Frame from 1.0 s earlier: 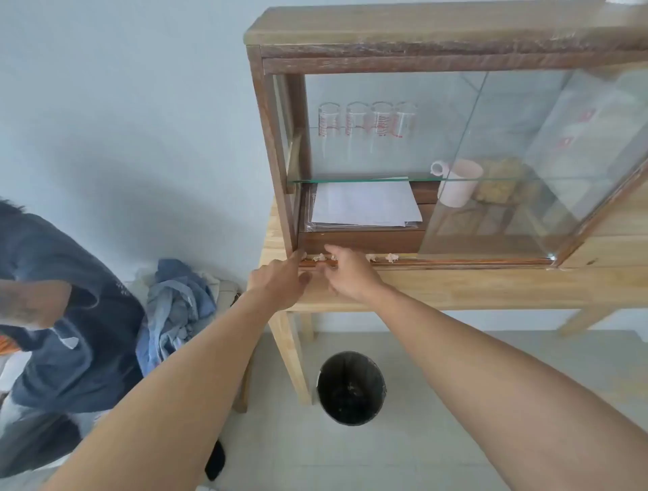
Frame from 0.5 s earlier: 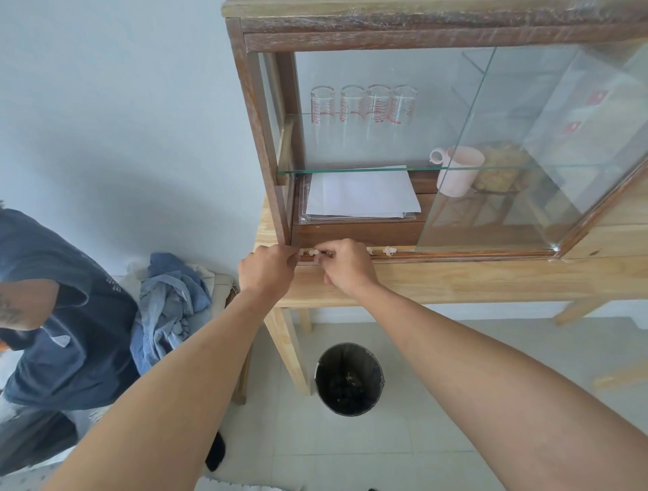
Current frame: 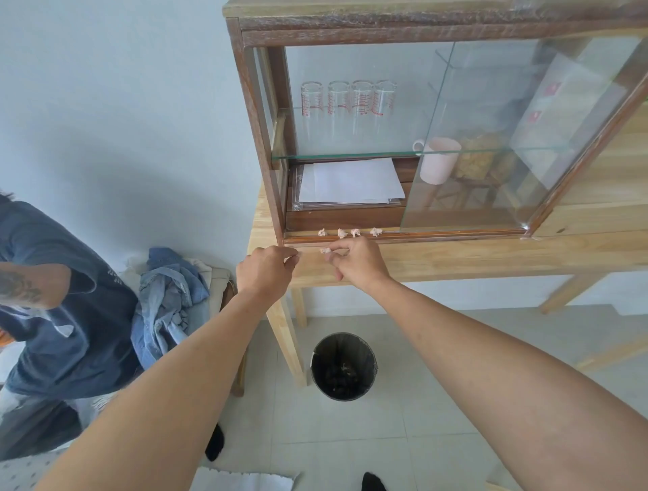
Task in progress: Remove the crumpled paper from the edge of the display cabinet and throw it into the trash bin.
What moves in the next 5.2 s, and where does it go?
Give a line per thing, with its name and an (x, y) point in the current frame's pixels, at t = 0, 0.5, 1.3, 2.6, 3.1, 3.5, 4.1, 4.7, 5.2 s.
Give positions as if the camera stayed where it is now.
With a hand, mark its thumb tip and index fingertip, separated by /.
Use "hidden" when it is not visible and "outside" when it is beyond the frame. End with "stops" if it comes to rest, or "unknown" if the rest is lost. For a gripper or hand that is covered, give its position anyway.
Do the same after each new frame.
crumpled paper ball: (297, 256) (302, 306) (342, 338) hidden hidden hidden hidden hidden hidden
crumpled paper ball: (326, 250) (359, 300) (359, 344) hidden hidden hidden hidden hidden hidden
crumpled paper ball: (322, 232) (322, 232) (322, 232) (322, 232) (313, 244) (317, 245) (343, 301) (348, 325) hidden
crumpled paper ball: (342, 233) (342, 233) (342, 233) (342, 233) (342, 233) (350, 241) (365, 313) (373, 336) hidden
left hand: (295, 251)/(298, 251) (308, 300)/(312, 300) (338, 328)/(336, 323) (325, 256)/(321, 244) (320, 234)/(322, 228) (325, 238)/(324, 237) (341, 300)/(338, 300) (343, 321)/(346, 324) (342, 316)/(341, 311)
right hand: (328, 253)/(326, 252) (358, 303)/(357, 304) (362, 337)/(366, 332) (354, 250)/(354, 247) (343, 234)/(340, 227) (350, 246)/(348, 243) (359, 305)/(367, 311) (372, 337)/(373, 340) (371, 320)/(375, 314)

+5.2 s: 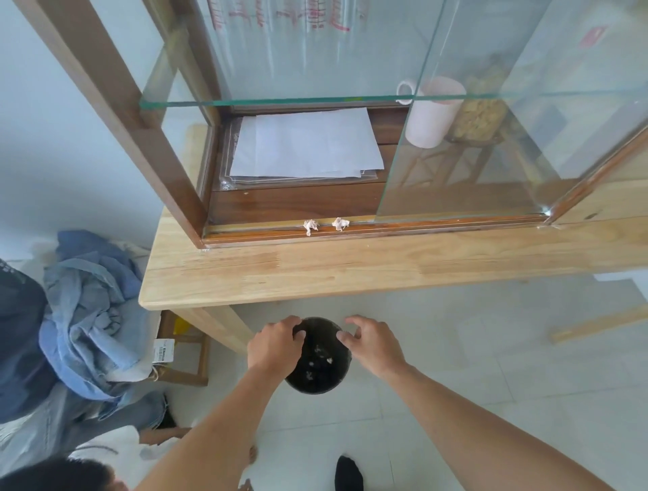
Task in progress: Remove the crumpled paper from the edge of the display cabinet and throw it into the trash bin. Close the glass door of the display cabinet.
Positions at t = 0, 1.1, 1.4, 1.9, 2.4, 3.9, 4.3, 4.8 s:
crumpled paper ball: (310, 226) (310, 226) (306, 228) (299, 263) (305, 346) hidden hidden hidden
crumpled paper ball: (340, 224) (339, 223) (339, 221) (349, 248) (354, 350) hidden hidden hidden
sliding glass cabinet door: (511, 96) (511, 96) (511, 96) (511, 96) (511, 96) (511, 96) (533, 106) (505, 109)
left hand: (300, 326)/(300, 316) (312, 238)/(304, 215) (312, 218)/(310, 211) (311, 254)/(309, 250) (313, 340)/(316, 334) (255, 267)/(256, 260) (192, 212)/(52, 136) (213, 223)/(85, 122)
right hand: (339, 329)/(344, 318) (340, 233)/(345, 216) (340, 223)/(341, 213) (354, 250)/(352, 255) (359, 350)/(360, 354) (404, 256)/(401, 260) (498, 136)/outside (452, 120)/outside

